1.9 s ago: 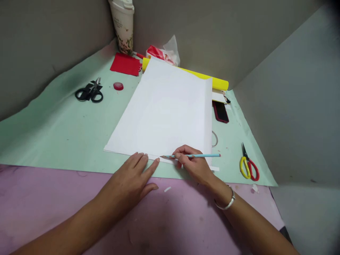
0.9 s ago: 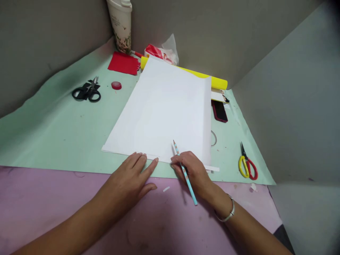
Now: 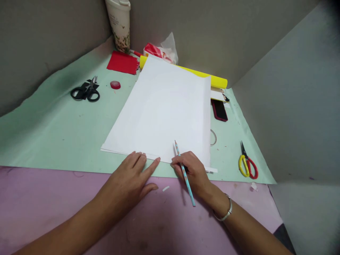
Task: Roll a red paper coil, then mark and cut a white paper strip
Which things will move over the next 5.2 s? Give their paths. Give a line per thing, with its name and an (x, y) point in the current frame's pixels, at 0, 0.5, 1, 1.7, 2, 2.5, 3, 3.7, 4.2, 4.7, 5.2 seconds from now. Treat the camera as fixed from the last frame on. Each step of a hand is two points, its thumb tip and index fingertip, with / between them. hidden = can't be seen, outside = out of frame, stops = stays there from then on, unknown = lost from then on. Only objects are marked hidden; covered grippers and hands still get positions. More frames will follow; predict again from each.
light blue pencil: (185, 174) (185, 173) (184, 173) (184, 172) (189, 172) (203, 163) (193, 173) (196, 173) (213, 156) (190, 153) (190, 153)
right hand: (177, 164)/(174, 168) (176, 163)/(172, 167) (176, 162)/(172, 167) (176, 163)/(172, 166) (179, 162)/(176, 165) (190, 156)/(185, 155) (183, 164)/(181, 167) (184, 166)/(182, 166) (200, 145)/(189, 145) (168, 153)/(166, 154) (169, 155)/(169, 158)

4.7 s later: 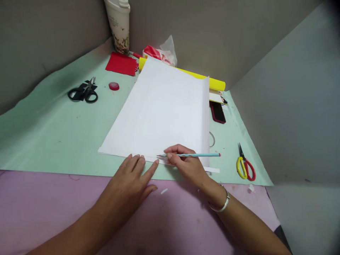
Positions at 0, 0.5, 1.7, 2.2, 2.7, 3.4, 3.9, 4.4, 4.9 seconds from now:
light blue pencil: (189, 155) (188, 155) (194, 158) (199, 159) (202, 160) (205, 161) (205, 173) (196, 186) (194, 190)
right hand: (167, 156)/(164, 156) (168, 158)/(168, 160) (174, 159)/(174, 162) (178, 160)/(178, 163) (182, 161)/(181, 164) (184, 162)/(183, 165) (185, 165)/(181, 162) (183, 170)/(176, 168) (181, 173)/(174, 174)

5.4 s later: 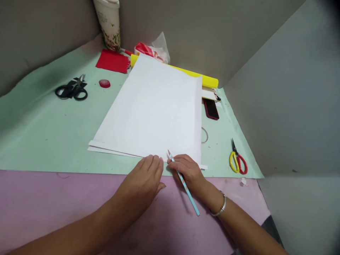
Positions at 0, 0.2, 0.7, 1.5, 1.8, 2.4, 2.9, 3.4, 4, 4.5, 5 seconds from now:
light blue pencil: (183, 183) (187, 181) (214, 134) (220, 136) stops
smartphone in red case: (211, 109) (211, 109) (211, 109) (209, 108) (207, 111) stops
long white paper strip: (151, 156) (152, 156) (144, 150) stops
right hand: (172, 169)/(166, 169) (180, 166)/(173, 166) (217, 135)/(212, 132) (203, 104)/(219, 99) (202, 108)/(220, 102) (210, 118)/(225, 112) (200, 124)/(219, 111) (200, 122)/(211, 106) (200, 123)/(212, 107) (200, 124)/(211, 107) (201, 125)/(213, 109)

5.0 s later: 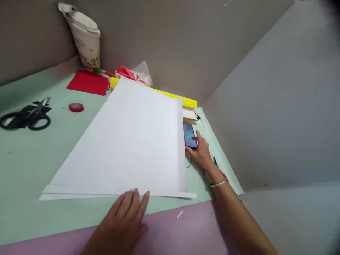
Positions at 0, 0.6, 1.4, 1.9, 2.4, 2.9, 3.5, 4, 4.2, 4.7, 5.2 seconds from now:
smartphone in red case: (190, 135) (190, 135) (190, 135) (190, 135) (190, 135) (190, 135) (189, 135) (194, 131) (196, 130) stops
long white paper strip: (123, 192) (123, 192) (123, 192) (123, 192) (123, 192) (123, 192) (123, 192) (123, 192) (123, 192) (125, 193) (130, 193)
right hand: (186, 147)/(195, 131) (187, 150)/(196, 133) (186, 151)/(196, 135) (192, 146)/(203, 133) unknown

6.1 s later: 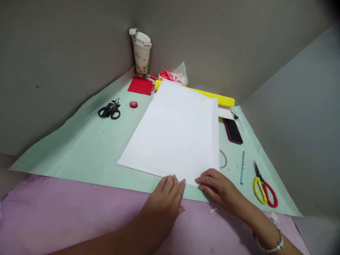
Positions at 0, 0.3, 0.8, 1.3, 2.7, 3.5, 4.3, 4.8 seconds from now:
light blue pencil: (243, 167) (243, 167) (243, 167) (243, 167) (243, 167) (243, 167) (243, 165) (269, 162)
left hand: (184, 206)/(183, 182) (184, 205)/(183, 181) (184, 203)/(183, 181) (182, 198)/(183, 180) stops
right hand: (202, 185)/(195, 182) (202, 185)/(195, 182) (202, 185)/(196, 181) (204, 185)/(198, 181) (211, 187)/(207, 185) (212, 187)/(207, 186) (252, 167)/(241, 163) (258, 160)/(259, 161)

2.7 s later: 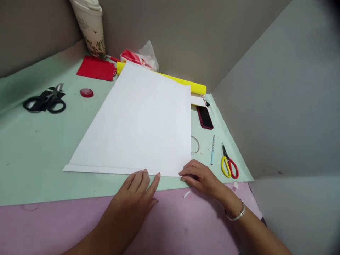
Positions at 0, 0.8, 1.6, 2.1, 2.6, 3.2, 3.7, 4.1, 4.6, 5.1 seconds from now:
light blue pencil: (213, 149) (213, 149) (212, 150) (230, 145) (189, 164) (185, 169) (185, 169) (186, 169) (189, 170) (191, 170)
right hand: (183, 177)/(179, 176) (184, 177)/(180, 176) (220, 151)/(211, 149) (223, 145)/(224, 145) (171, 161)/(168, 163) (165, 170)/(164, 173) (165, 171)/(164, 173) (166, 170)/(166, 173) (169, 171)/(168, 173) (172, 171)/(172, 174)

